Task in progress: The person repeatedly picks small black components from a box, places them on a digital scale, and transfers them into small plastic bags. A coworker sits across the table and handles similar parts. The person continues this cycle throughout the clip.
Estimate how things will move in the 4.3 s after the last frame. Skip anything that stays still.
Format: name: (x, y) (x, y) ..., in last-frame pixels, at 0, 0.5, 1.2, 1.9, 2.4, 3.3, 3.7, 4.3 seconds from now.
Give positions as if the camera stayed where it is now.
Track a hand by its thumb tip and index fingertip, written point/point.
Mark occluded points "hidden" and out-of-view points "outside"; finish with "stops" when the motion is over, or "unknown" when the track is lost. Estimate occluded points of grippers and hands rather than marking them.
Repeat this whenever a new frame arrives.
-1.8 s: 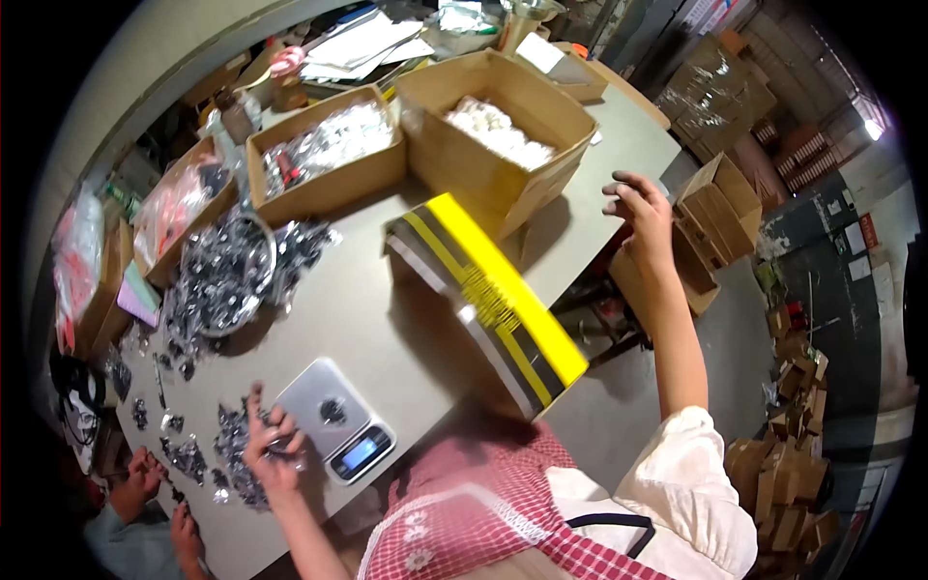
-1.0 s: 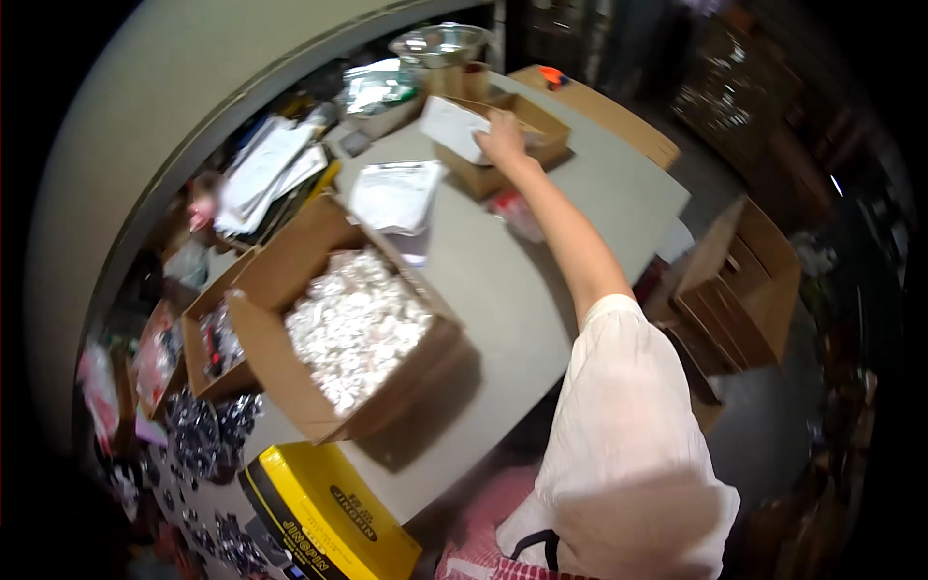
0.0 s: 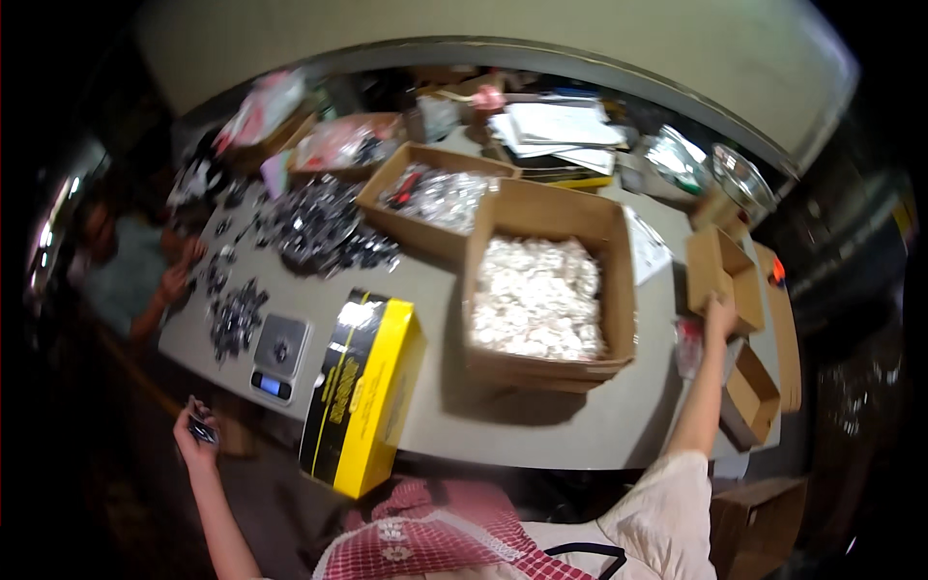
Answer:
open brown cardboard tray: (725, 278) (570, 208) (122, 346) (224, 426) (251, 416) (241, 414) stops
handful of bagged black parts: (202, 428) (151, 388) (159, 362) (159, 362) (159, 362) hidden hidden hidden
bunch of bagged black parts: hidden hidden hidden (257, 328) (224, 382) hidden hidden hidden
bunch of bagged black parts: hidden hidden hidden hidden (220, 331) (231, 311) (225, 346) hidden
bunch of bagged black parts: hidden hidden hidden hidden (246, 298) (246, 298) (246, 298) (201, 382)
left hand: (187, 403)/(190, 397) (138, 364)/(147, 351) (142, 364)/(150, 351) (228, 461)/(229, 446) (258, 447)/(257, 433) (251, 456)/(251, 445) (244, 460)/(241, 447) (240, 451)/(236, 436)
right hand: (710, 291)/(715, 299) (665, 341)/(670, 326) (184, 402)/(174, 394) (257, 339)/(251, 302) (229, 400)/(216, 381) (212, 328)/(216, 306) (220, 370)/(212, 353) (214, 392)/(208, 377)

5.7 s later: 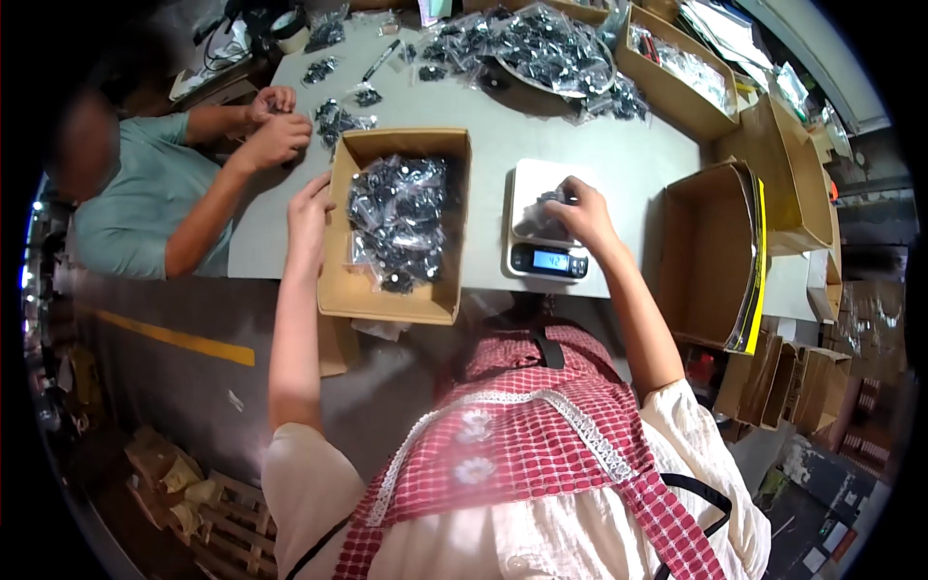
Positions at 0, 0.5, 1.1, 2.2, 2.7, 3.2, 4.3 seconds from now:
small bag of black parts: hidden (622, 99) (629, 140) (549, 203) (549, 203) hidden hidden
small bag of black parts: hidden (444, 63) (444, 63) (467, 99) (483, 112) (535, 147) (522, 149)
small bag of black parts: hidden hidden hidden (616, 231) (582, 195) (595, 208) (545, 209)
left hand: (329, 197)/(331, 176) (416, 230)/(427, 189) (438, 142)/(458, 127) (477, 119)/(464, 87) (486, 107)/(486, 97) (536, 159)/(547, 146) (536, 153)/(534, 152)
right hand: (549, 206)/(557, 198) (606, 116)/(628, 86) (624, 133)/(627, 131) (618, 230)/(613, 227) (587, 197)/(585, 185) (588, 216)/(600, 207) (555, 234)/(544, 211)

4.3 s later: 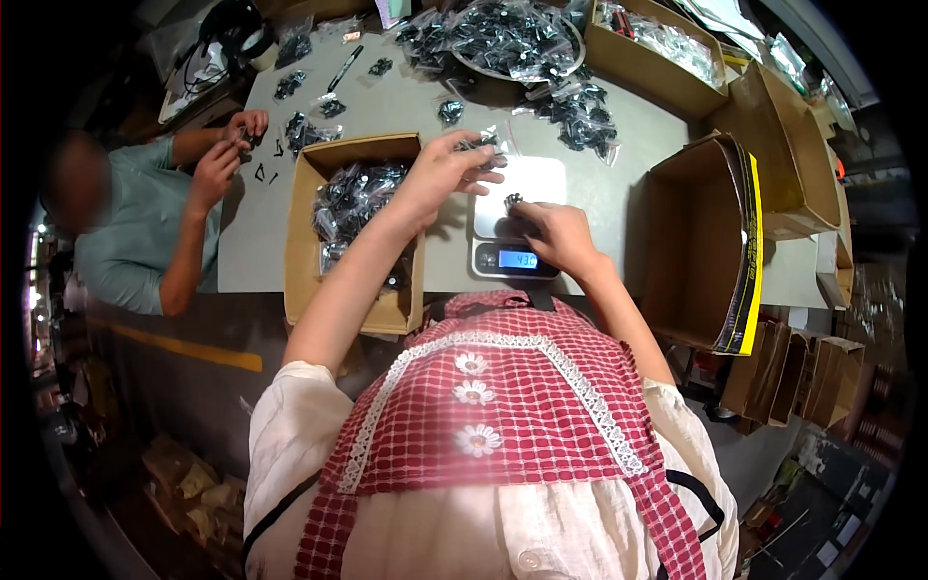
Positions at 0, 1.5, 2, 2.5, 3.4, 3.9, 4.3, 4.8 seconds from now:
small bag of black parts: (483, 145) (508, 207) (525, 201) hidden hidden hidden hidden hidden
small bag of black parts: (451, 110) (451, 110) (463, 97) (474, 166) hidden hidden hidden hidden
small bag of black parts: hidden hidden hidden hidden (635, 162) (529, 183) hidden hidden
small bag of black parts: hidden hidden hidden hidden hidden (601, 166) (525, 183) (515, 188)
small bag of black parts: hidden hidden hidden hidden hidden hidden (622, 172) (598, 161)
left hand: (490, 148)/(493, 147) (444, 108)/(437, 82) (466, 126)/(472, 112) (474, 146)/(488, 154) (539, 196)/(518, 163) (458, 149)/(479, 141) (500, 166)/(498, 165) (519, 187)/(512, 171)
right hand: (526, 231)/(513, 208) (612, 198)/(610, 183) (523, 220)/(521, 195) (536, 144)/(543, 109) (629, 163)/(635, 156) (589, 175)/(609, 148) (617, 176)/(623, 159) (597, 174)/(598, 148)

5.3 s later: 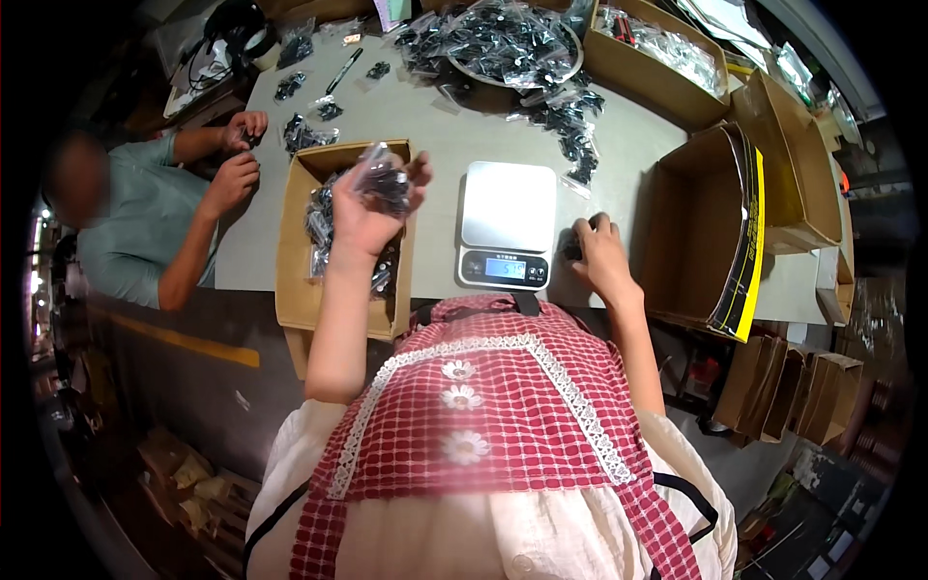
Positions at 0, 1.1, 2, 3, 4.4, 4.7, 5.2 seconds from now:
small bag of black parts: (577, 244) (480, 194) hidden hidden hidden hidden hidden
small bag of black parts: hidden (611, 188) (502, 200) hidden hidden hidden hidden
small bag of black parts: hidden hidden (581, 146) (517, 199) hidden hidden hidden
small bag of black parts: hidden hidden hidden hidden (505, 207) (505, 207) (391, 185)
small bag of black parts: hidden hidden hidden hidden (568, 130) (628, 155) (506, 194)
left hand: (362, 156)/(393, 156) (493, 194)/(473, 154) (383, 196)/(386, 179) (355, 209)/(359, 189) (358, 218)/(363, 200) (476, 192)/(476, 162) (397, 194)/(392, 172)
right hand: (578, 260)/(580, 233) (604, 187)/(609, 173) (573, 155)/(583, 150) (554, 134)/(585, 111) (562, 144)/(566, 123) (624, 158)/(633, 142) (579, 166)/(601, 146)

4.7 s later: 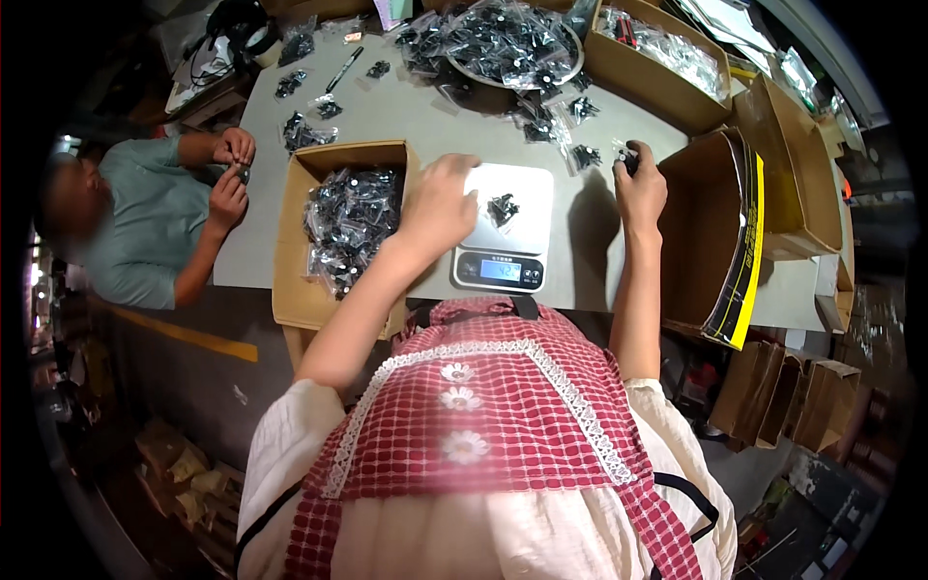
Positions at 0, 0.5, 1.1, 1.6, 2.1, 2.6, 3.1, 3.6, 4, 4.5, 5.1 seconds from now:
small bag of black parts: (502, 209) (387, 186) hidden hidden hidden hidden hidden hidden hidden hidden hidden
small bag of black parts: (626, 158) (502, 196) (506, 193) (355, 189) hidden hidden hidden hidden hidden hidden hidden
small bag of black parts: (584, 157) (586, 158) (599, 167) (505, 208) (505, 208) (500, 201) hidden hidden hidden hidden hidden
small bag of black parts: hidden hidden hidden hidden (595, 159) (582, 160) (512, 216) (512, 216) (516, 217) (441, 179) hidden
small bag of black parts: hidden hidden hidden hidden hidden (576, 196) (615, 213) (630, 220) (627, 211) (497, 200) (497, 200)
small bag of black parts: hidden hidden hidden hidden hidden hidden hidden hidden hidden (566, 171) (623, 169)
left hand: (472, 194)/(473, 163) (393, 194)/(389, 173) (511, 210)/(497, 170) (364, 203)/(355, 189) (444, 197)/(440, 167) (499, 204)/(493, 187) (486, 173)/(480, 162) (513, 191)/(506, 167) (520, 211)/(509, 178) (448, 181)/(444, 170) (475, 196)/(479, 153)
right hand: (622, 161)/(632, 145) (578, 168)/(601, 149) (586, 165)/(592, 163) (517, 129)/(553, 99) (593, 159)/(597, 149) (568, 150)/(569, 146) (619, 178)/(612, 174) (640, 191)/(630, 191) (636, 184)/(627, 184) (579, 142)/(558, 141) (643, 150)/(628, 135)

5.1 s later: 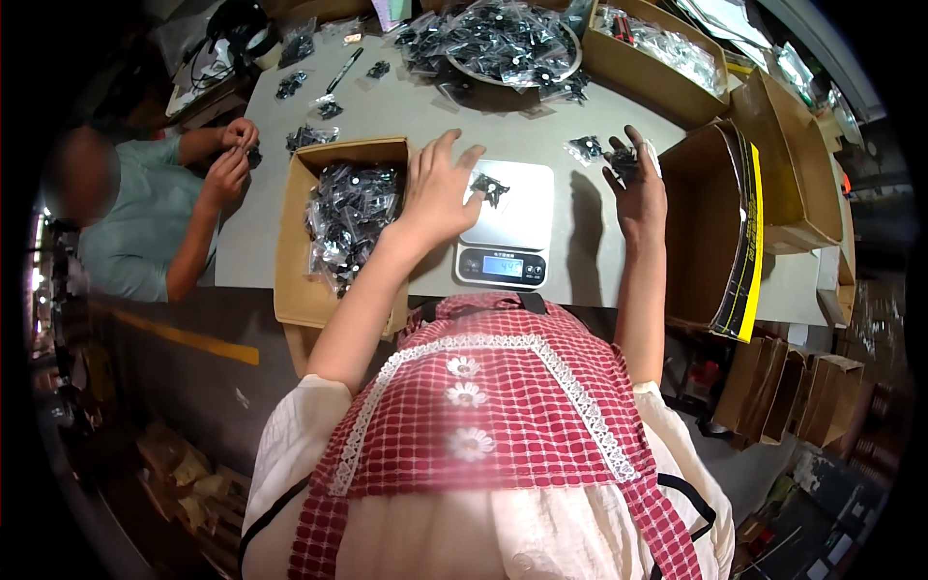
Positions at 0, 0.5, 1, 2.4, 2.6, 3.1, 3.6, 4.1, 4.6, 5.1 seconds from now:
small bag of black parts: (489, 188) (490, 190) (383, 178) hidden hidden hidden hidden hidden hidden hidden
small bag of black parts: (624, 164) (559, 177) (504, 208) hidden hidden hidden hidden hidden hidden hidden
small bag of black parts: (584, 148) (584, 148) (579, 154) (498, 193) (498, 193) (459, 182) (343, 236) hidden hidden hidden
small bag of black parts: hidden hidden hidden (575, 145) (608, 171) (516, 206) (516, 206) (520, 212) hidden hidden
small bag of black parts: hidden hidden hidden hidden hidden hidden (564, 104) (569, 167) (511, 197) (523, 204)
left hand: (477, 193)/(480, 150) (475, 188)/(475, 172) (399, 188)/(395, 176) (382, 214)/(377, 188) (465, 195)/(465, 163) (455, 194)/(459, 173) (350, 236)/(350, 225) (508, 218)/(522, 187) (377, 221)/(368, 186) (509, 210)/(526, 170)
right hand: (643, 145)/(627, 130) (586, 142)/(558, 137) (572, 160)/(585, 147) (568, 155)/(576, 138) (617, 163)/(610, 161) (571, 153)/(563, 145) (562, 83)/(565, 95) (582, 170)/(582, 175) (595, 175)/(595, 149) (605, 160)/(593, 146)

